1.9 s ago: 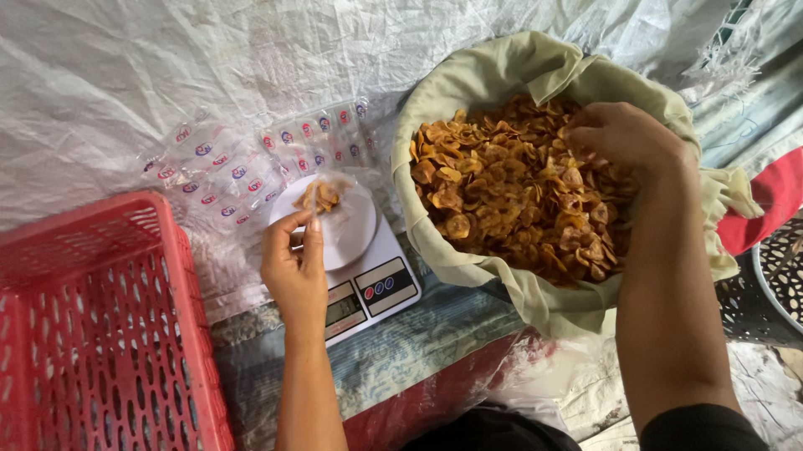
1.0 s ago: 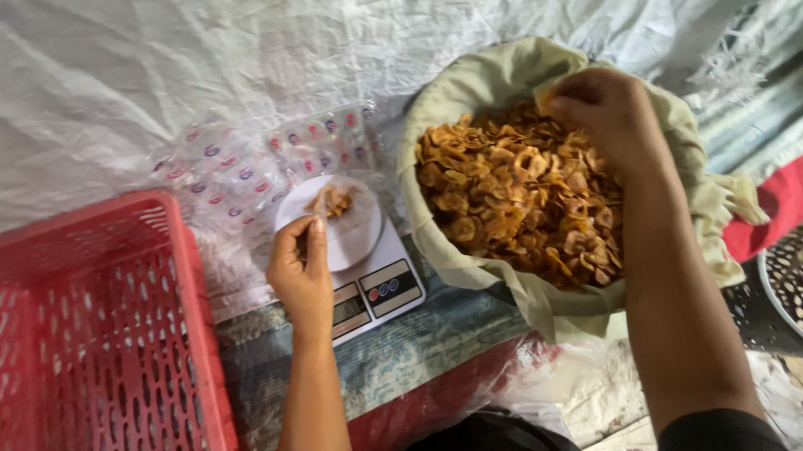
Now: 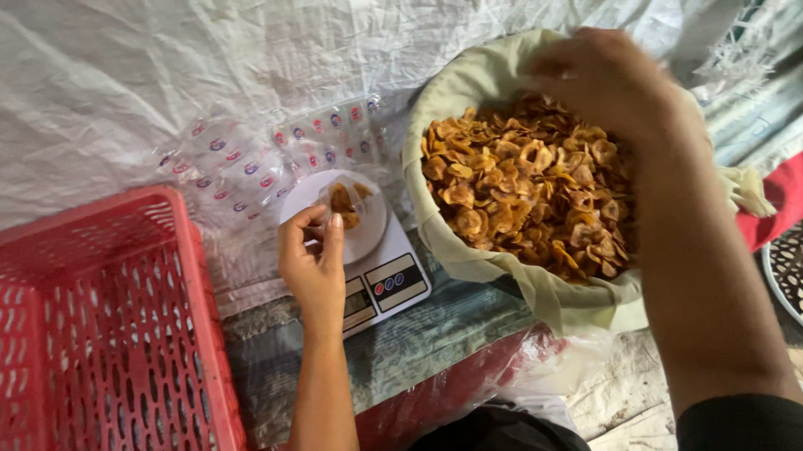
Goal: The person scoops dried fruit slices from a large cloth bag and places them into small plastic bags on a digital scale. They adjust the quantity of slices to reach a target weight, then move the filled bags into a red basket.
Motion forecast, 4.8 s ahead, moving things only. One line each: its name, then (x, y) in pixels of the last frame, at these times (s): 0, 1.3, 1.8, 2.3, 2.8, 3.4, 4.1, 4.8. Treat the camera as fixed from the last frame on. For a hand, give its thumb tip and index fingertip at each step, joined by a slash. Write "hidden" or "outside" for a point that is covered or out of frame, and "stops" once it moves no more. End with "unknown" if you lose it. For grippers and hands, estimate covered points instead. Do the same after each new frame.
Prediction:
small clear plastic bag: (345, 207) (345, 207) (341, 207) (341, 207) (319, 223) (335, 219) stops
pinch of dried fruit slices: hidden (542, 134) (588, 139) (446, 172) (315, 216) hidden hidden hidden
left hand: (337, 220)/(324, 212) (320, 223)/(311, 211) (290, 224)/(288, 214) (324, 230)/(304, 201) (314, 223)/(308, 219) (317, 221)/(303, 214) (289, 242)/(272, 223) (280, 237)/(266, 220)
right hand: (531, 90)/(529, 78) (548, 137)/(548, 130) (596, 147)/(598, 139) (415, 190)/(404, 180) (334, 221)/(336, 210) (311, 193)/(313, 185) (561, 142)/(550, 110) (541, 140)/(536, 132)

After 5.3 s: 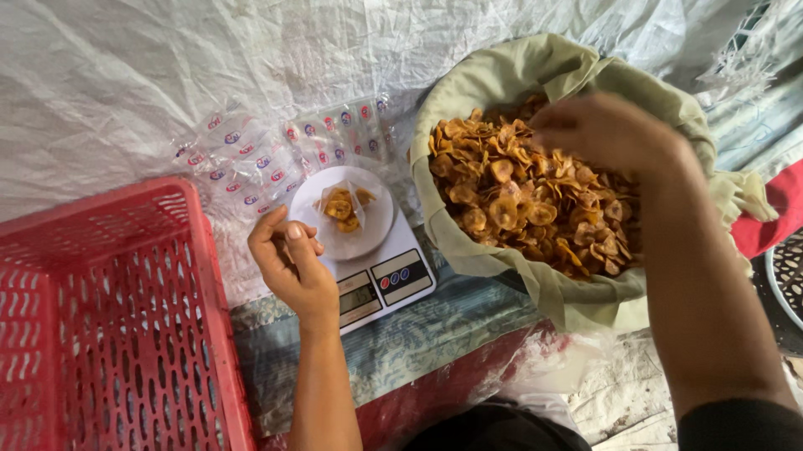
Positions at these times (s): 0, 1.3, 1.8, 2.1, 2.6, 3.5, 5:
small clear plastic bag: (341, 208) (341, 208) (332, 213) (324, 223) (333, 215) (339, 216) (322, 225)
pinch of dried fruit slices: hidden (567, 104) (435, 173) (326, 229) hidden hidden hidden
pinch of dried fruit slices: hidden hidden hidden hidden hidden (549, 127) (320, 224)
left hand: (294, 228)/(283, 212) (277, 233)/(272, 220) (336, 238)/(299, 199) (318, 228)/(307, 205) (313, 226)/(306, 212) (331, 246)/(331, 230) (311, 231)/(300, 213)
right hand: (538, 141)/(536, 125) (570, 96)/(575, 88) (362, 221)/(355, 212) (340, 230)/(331, 216) (413, 134)/(400, 116) (556, 129)/(550, 120) (342, 236)/(335, 223)

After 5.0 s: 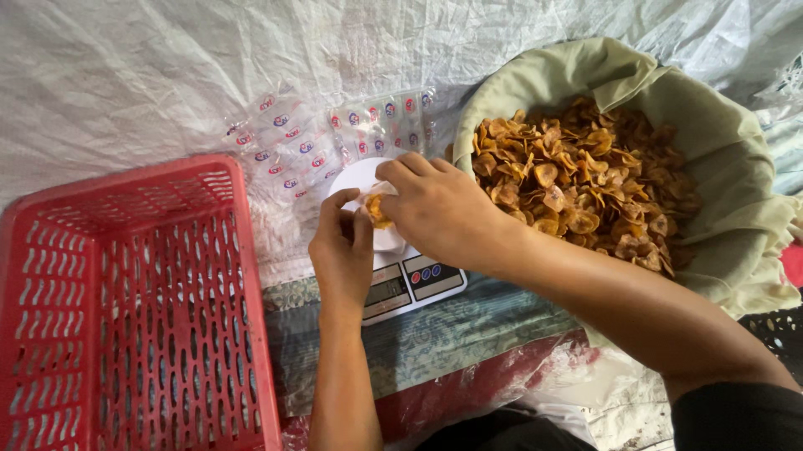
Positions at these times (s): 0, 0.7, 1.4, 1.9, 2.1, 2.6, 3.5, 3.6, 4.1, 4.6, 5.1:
small clear plastic bag: (378, 208) (381, 213) (396, 211) (394, 211) (394, 213) (394, 212) (382, 217) (380, 213) (372, 208) (368, 212) (366, 219)
pinch of dried fruit slices: hidden hidden hidden (621, 120) (620, 135) (602, 132) (391, 266) (372, 285) (373, 219) (369, 210) (367, 218)
left hand: (362, 213)/(353, 194) (369, 208)/(359, 192) (354, 211)/(357, 200) (352, 211)/(358, 201) (356, 211)/(360, 201) (352, 211)/(358, 201) (382, 246)/(357, 200) (368, 233)/(358, 200) (361, 218)/(355, 198) (353, 204)/(356, 210) (343, 202)/(348, 210)
right hand: (397, 221)/(391, 207) (385, 200)/(383, 191) (617, 125)/(623, 125) (632, 117)/(637, 115) (619, 134)/(620, 130) (611, 146)/(611, 138) (409, 265)/(394, 248) (389, 283)/(378, 264) (389, 224)/(387, 193) (380, 204)/(388, 193) (379, 219)/(380, 213)

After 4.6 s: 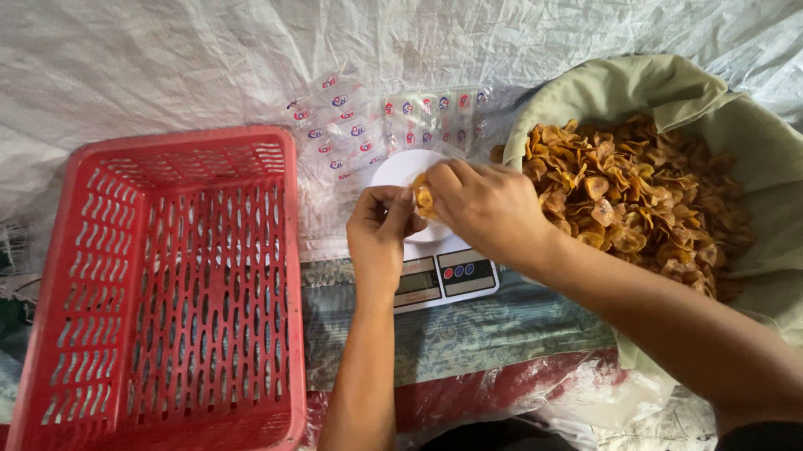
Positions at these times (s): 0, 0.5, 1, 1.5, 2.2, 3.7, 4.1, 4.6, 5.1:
small clear plastic bag: (420, 200) (418, 207) (406, 190) (413, 179) (421, 156) (416, 181) stops
left hand: (404, 190)/(406, 197) (395, 188)/(398, 196) (379, 184)/(379, 186) (344, 186)/(349, 175) (371, 190)/(359, 171) (395, 191)/(378, 170) (333, 190)/(337, 178) (336, 191)/(343, 179) (338, 190)/(345, 178)
right hand: (434, 193)/(445, 184) (431, 208)/(433, 203) (447, 204)/(443, 190) (429, 143)/(441, 141) (429, 138)/(423, 126) (517, 197)/(501, 172) (661, 73)/(653, 66) (654, 125)/(652, 115) (633, 164)/(614, 139)

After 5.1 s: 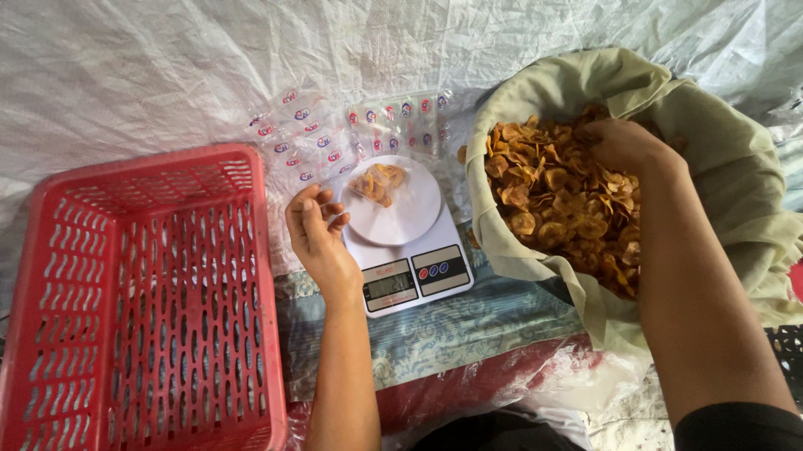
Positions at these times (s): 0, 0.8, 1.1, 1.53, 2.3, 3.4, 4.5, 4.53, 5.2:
pinch of dried fruit slices: hidden hidden hidden hidden hidden (585, 205) (546, 197) (545, 196) (440, 262)
left hand: (308, 203)/(314, 190) (306, 202)/(313, 192) (306, 203)/(315, 193) (307, 204)/(316, 194) (308, 203)/(316, 195) (318, 200)/(326, 190) (357, 205)/(355, 196) (355, 205)/(354, 196) (400, 217)/(373, 173)
right hand: (596, 153)/(577, 130) (601, 127)/(593, 125) (595, 132)/(583, 121) (605, 151)/(604, 141) (601, 149)/(586, 137) (584, 203)/(586, 198) (561, 199)/(556, 193) (560, 198)/(555, 192) (435, 246)/(422, 251)

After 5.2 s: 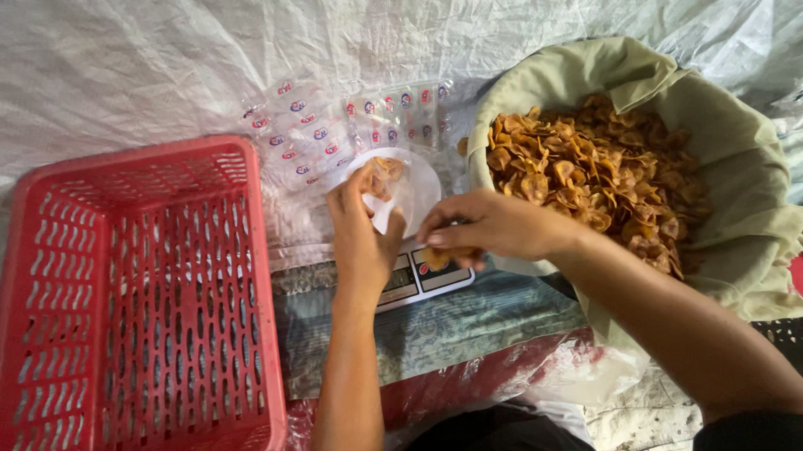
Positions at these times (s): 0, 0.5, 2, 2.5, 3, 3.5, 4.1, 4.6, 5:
pinch of dried fruit slices: (438, 257) (409, 238) hidden hidden hidden hidden hidden hidden hidden
pinch of dried fruit slices: hidden hidden hidden hidden hidden hidden (562, 140) (435, 233) (406, 202)
left hand: (397, 211)/(369, 166) (376, 199)/(369, 185) (384, 202)/(373, 181) (393, 199)/(375, 179) (384, 196)/(367, 177) (371, 195)/(360, 180) (362, 197)/(355, 184) (399, 209)/(372, 176) (382, 202)/(375, 181)
right hand: (433, 240)/(419, 246) (406, 222)/(386, 218) (435, 156)/(414, 137) (636, 122)/(639, 127) (606, 133)/(631, 101) (617, 129)/(619, 118) (578, 132)/(565, 127) (427, 227)/(415, 225) (402, 202)/(400, 197)

